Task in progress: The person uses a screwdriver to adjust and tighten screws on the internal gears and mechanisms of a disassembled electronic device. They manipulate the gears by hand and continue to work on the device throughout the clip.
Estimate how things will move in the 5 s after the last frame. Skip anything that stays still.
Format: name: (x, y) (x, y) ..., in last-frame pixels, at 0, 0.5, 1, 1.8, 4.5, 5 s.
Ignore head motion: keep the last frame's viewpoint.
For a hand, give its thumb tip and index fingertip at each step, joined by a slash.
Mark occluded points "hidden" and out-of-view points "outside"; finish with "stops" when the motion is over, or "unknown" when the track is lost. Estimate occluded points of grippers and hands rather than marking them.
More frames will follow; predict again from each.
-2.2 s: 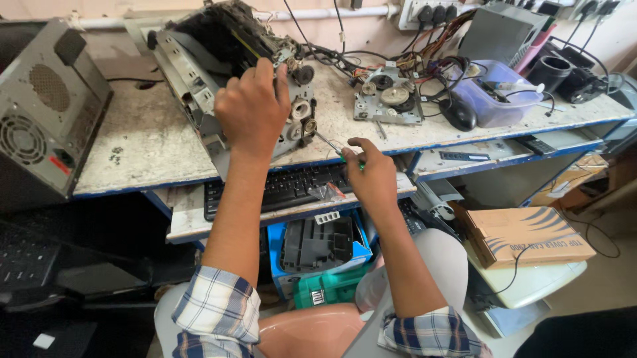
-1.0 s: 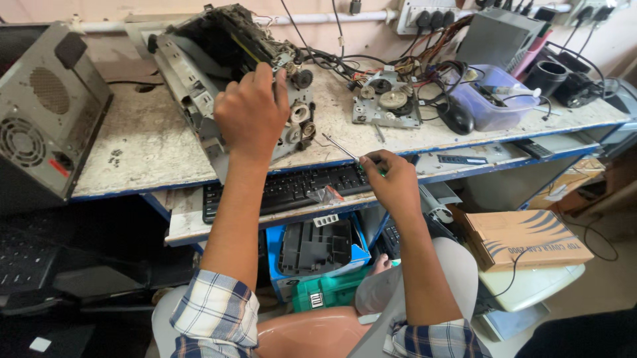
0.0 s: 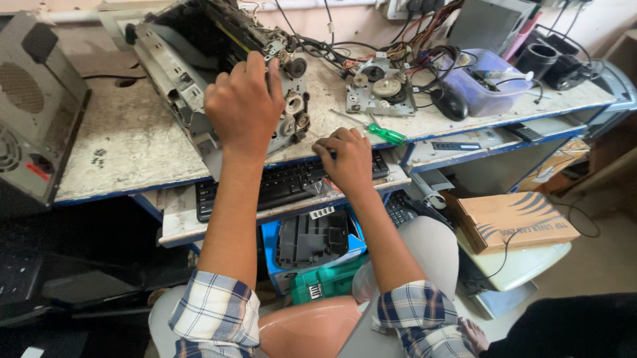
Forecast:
right hand: (315, 147)/(319, 146) (371, 112)/(374, 111) (400, 115)/(401, 106) (313, 146)/(322, 138) (299, 152)/(311, 139) (301, 154)/(310, 143)

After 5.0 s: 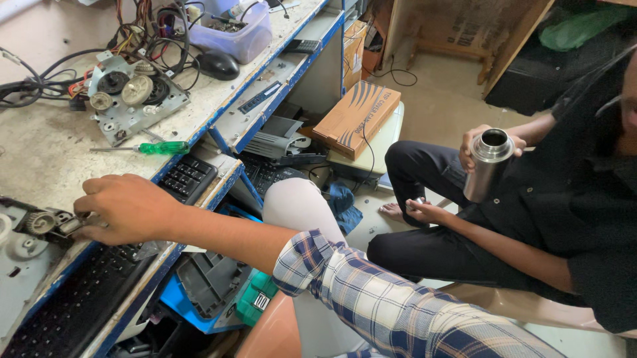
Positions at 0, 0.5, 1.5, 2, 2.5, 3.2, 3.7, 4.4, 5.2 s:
small metal solenoid with wire: (75, 226) (103, 197) (100, 185) (76, 182) (79, 183) (73, 183) (95, 187) (88, 189) (88, 191)
right hand: (81, 238)/(85, 216) (102, 214)/(107, 193) (107, 191)/(98, 175) (80, 125)/(74, 85) (115, 179)/(85, 182) (104, 177)/(76, 184) (104, 194)/(95, 179) (94, 197)/(82, 183) (104, 195)/(88, 178)

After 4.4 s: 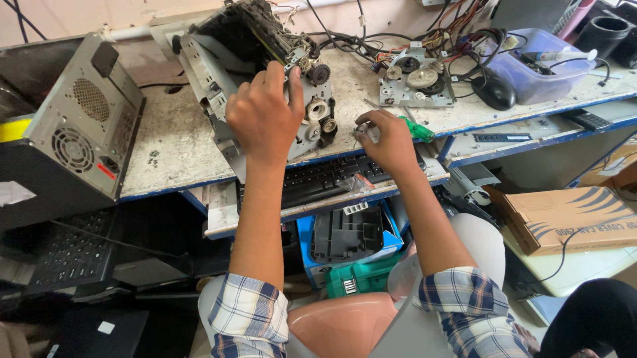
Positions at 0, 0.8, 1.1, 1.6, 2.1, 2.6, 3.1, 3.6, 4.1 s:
small metal solenoid with wire: (365, 129) (361, 130) (361, 131) (363, 130) (361, 129) (440, 115) (439, 111) hidden hidden
right hand: (357, 136)/(360, 123) (360, 138)/(364, 121) (361, 141)/(361, 120) (359, 140)/(361, 118) (360, 138)/(361, 121) (426, 120)/(435, 111) (424, 110)/(431, 106) (406, 122)/(407, 115) (411, 132)/(414, 122)

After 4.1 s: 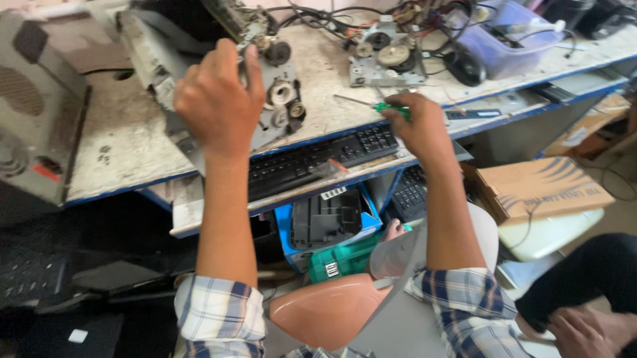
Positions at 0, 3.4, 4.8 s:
green-handled screwdriver: (379, 106) (375, 121) (369, 123)
left hand: (247, 43)/(230, 69) (259, 46)/(241, 55) (252, 38)/(233, 62)
right hand: (386, 112)/(388, 101) (433, 186)/(437, 170) (359, 131)/(360, 116)

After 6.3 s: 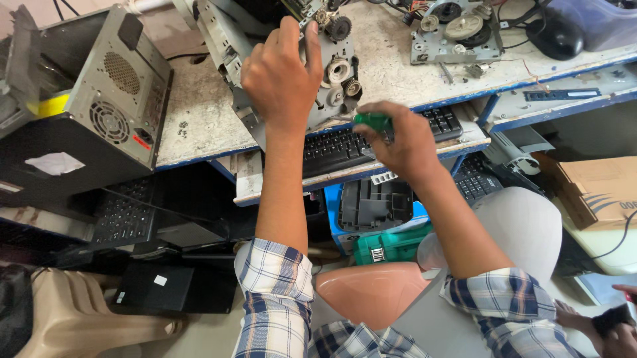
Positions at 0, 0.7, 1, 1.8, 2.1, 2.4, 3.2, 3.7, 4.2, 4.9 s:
green-handled screwdriver: (359, 119) (348, 146) (353, 138) (344, 143) (342, 141) (354, 134) (354, 135) (397, 108) (399, 105) (408, 107)
left hand: (311, 22)/(291, 44) (307, 22)/(289, 41) (308, 21)/(290, 42) (306, 23)/(288, 45) (307, 24)/(289, 42) (305, 24)/(289, 42) (306, 24)/(289, 45) (306, 24)/(288, 38) (306, 26)/(290, 42) (307, 27)/(289, 23)
right hand: (357, 129)/(376, 107) (347, 166)/(354, 167) (351, 154)/(357, 158) (343, 162)/(348, 164) (342, 159)/(349, 159) (354, 141)/(370, 138) (355, 141)/(365, 144) (407, 105)/(430, 99) (413, 98)/(437, 94) (424, 94)/(446, 93)

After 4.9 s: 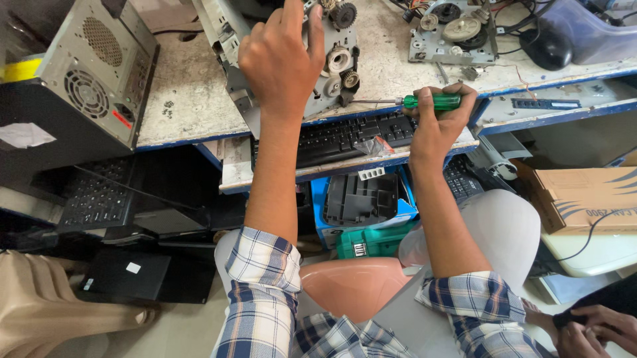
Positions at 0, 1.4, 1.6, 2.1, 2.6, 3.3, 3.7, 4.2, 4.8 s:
green-handled screwdriver: (407, 101) (400, 102) (400, 106) (390, 107) (395, 100) stops
right hand: (424, 90)/(446, 91) (409, 97)/(432, 96) (412, 99)/(438, 96) (401, 101)/(428, 97) (409, 98)/(436, 96) stops

